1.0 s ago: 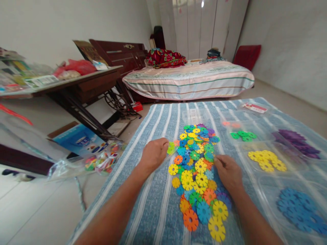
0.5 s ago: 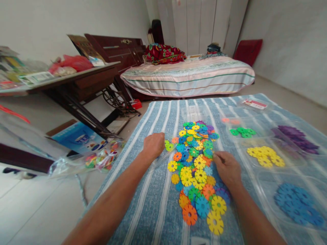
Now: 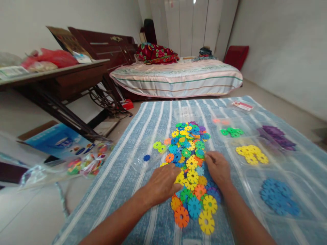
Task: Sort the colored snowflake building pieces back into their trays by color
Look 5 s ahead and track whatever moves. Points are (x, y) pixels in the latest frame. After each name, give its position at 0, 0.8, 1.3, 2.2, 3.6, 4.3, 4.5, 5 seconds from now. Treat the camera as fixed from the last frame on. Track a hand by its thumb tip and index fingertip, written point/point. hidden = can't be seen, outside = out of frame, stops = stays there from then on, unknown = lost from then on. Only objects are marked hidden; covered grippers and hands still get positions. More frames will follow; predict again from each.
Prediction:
yellow snowflake piece: (180, 178) (210, 160) hidden hidden hidden hidden hidden hidden
left hand: (179, 186)/(178, 180) (211, 159)/(206, 160) (199, 171)/(194, 171) (190, 174)/(184, 174) (179, 170)/(176, 176) (212, 151)/(213, 155) (193, 170)/(191, 170) (191, 179)/(193, 173)

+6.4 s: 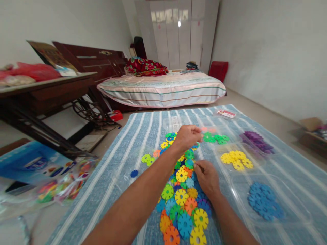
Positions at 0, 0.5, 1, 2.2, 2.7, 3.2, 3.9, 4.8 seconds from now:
light blue snowflake piece: (171, 206) (171, 206) (171, 206) (171, 206) (172, 207) (173, 201) (174, 201) (158, 187)
left hand: (201, 138)/(201, 136) (169, 186)/(170, 190) (166, 196)/(169, 192) (158, 182)/(158, 189) (169, 216)/(171, 211) (175, 205)/(167, 206) (175, 211)/(171, 203) (159, 186)/(161, 185)

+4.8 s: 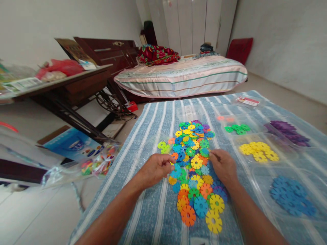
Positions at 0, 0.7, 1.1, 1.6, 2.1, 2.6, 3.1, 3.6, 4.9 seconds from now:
light blue snowflake piece: (175, 168) (160, 150) (174, 146) (192, 101) (199, 113) stops
left hand: (174, 168)/(176, 167) (158, 149)/(158, 147) (170, 145)/(171, 144) (185, 105)/(185, 105) (189, 118)/(190, 115) (192, 119)/(194, 118) (199, 142)/(199, 144) (203, 153)/(203, 152) (190, 165)/(190, 163)

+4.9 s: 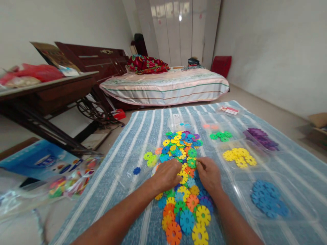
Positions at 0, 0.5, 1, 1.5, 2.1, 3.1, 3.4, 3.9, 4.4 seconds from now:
yellow snowflake piece: (183, 177) (184, 178) (224, 149) (228, 156) hidden hidden hidden hidden hidden
yellow snowflake piece: (183, 193) (183, 193) (183, 193) (185, 193) (184, 180) hidden hidden hidden hidden
light blue snowflake piece: (179, 197) (179, 197) (179, 197) hidden hidden hidden (183, 192) (183, 179) (185, 164)
left hand: (178, 177)/(178, 175) (179, 180)/(178, 178) (209, 155)/(209, 152) (180, 192)/(182, 193) (185, 179)/(183, 178) (181, 194)/(181, 194) (181, 193)/(182, 193) (183, 180)/(181, 179) (184, 160)/(183, 159)

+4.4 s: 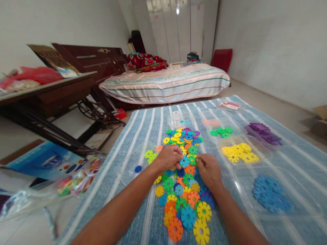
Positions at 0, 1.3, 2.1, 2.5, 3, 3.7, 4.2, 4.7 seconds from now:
light blue snowflake piece: (184, 162) (178, 124) (178, 124) (178, 124) hidden hidden hidden hidden
light blue snowflake piece: hidden hidden (192, 183) (184, 171) (179, 122) hidden hidden hidden
left hand: (183, 157)/(182, 157) (177, 196)/(181, 191) (188, 187)/(195, 184) (184, 175)/(182, 174) (179, 116)/(175, 115) (157, 208)/(165, 204) (162, 197)/(163, 203) (167, 182)/(168, 185)

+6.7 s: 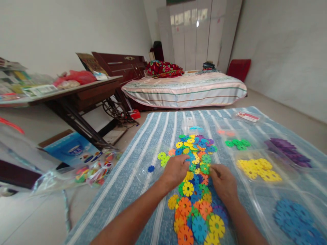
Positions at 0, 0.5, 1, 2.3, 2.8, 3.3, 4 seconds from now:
blue snowflake piece: hidden hidden hidden (182, 166) (182, 168) (185, 168) (193, 167)
left hand: (188, 162)/(190, 164) (194, 145)/(193, 149) (196, 180)/(185, 165) (181, 170)/(185, 169) (182, 172)/(184, 169) (184, 171)/(185, 169) (193, 173)/(191, 162)

